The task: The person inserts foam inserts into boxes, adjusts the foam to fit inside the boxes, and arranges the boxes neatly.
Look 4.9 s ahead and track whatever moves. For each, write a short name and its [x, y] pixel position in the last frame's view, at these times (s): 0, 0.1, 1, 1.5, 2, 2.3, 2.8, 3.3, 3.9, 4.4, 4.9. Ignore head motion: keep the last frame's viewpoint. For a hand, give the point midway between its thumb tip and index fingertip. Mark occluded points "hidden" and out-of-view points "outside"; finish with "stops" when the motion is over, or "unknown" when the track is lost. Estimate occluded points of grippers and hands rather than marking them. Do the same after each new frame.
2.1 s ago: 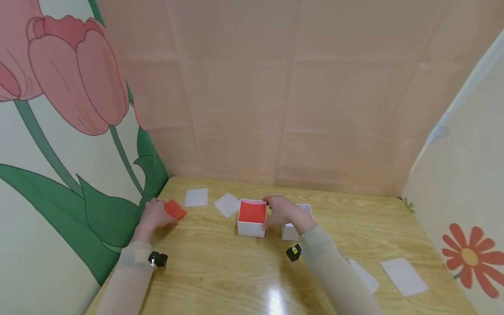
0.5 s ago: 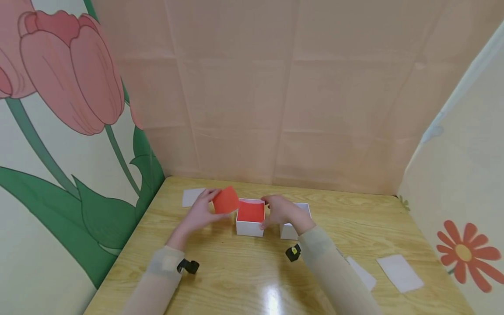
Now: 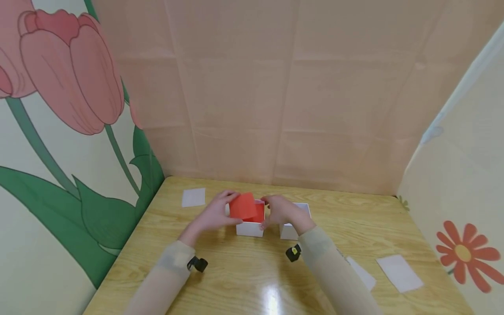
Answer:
red foam square: [243, 206] [244, 206] [250, 209] stops
left hand: [250, 207] [251, 207] [257, 208] [258, 209] [258, 209] [256, 205] [252, 211] [253, 212] [262, 212] stops

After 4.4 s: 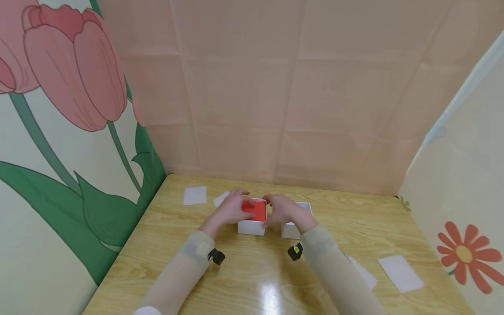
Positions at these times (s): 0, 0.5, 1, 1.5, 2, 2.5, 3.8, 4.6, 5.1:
left hand: [264, 211] [263, 212] [263, 212] [263, 210] [260, 207] [250, 203] [204, 194] stops
right hand: [270, 213] [270, 213] [270, 212] [271, 209] [282, 199] [301, 198] [318, 210] stops

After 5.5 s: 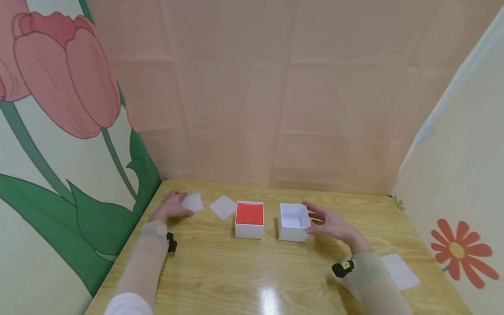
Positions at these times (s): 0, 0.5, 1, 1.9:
white foam square: [192, 202] [192, 203] [196, 198] [212, 194]
left hand: [199, 204] [199, 205] [202, 200] [219, 196]

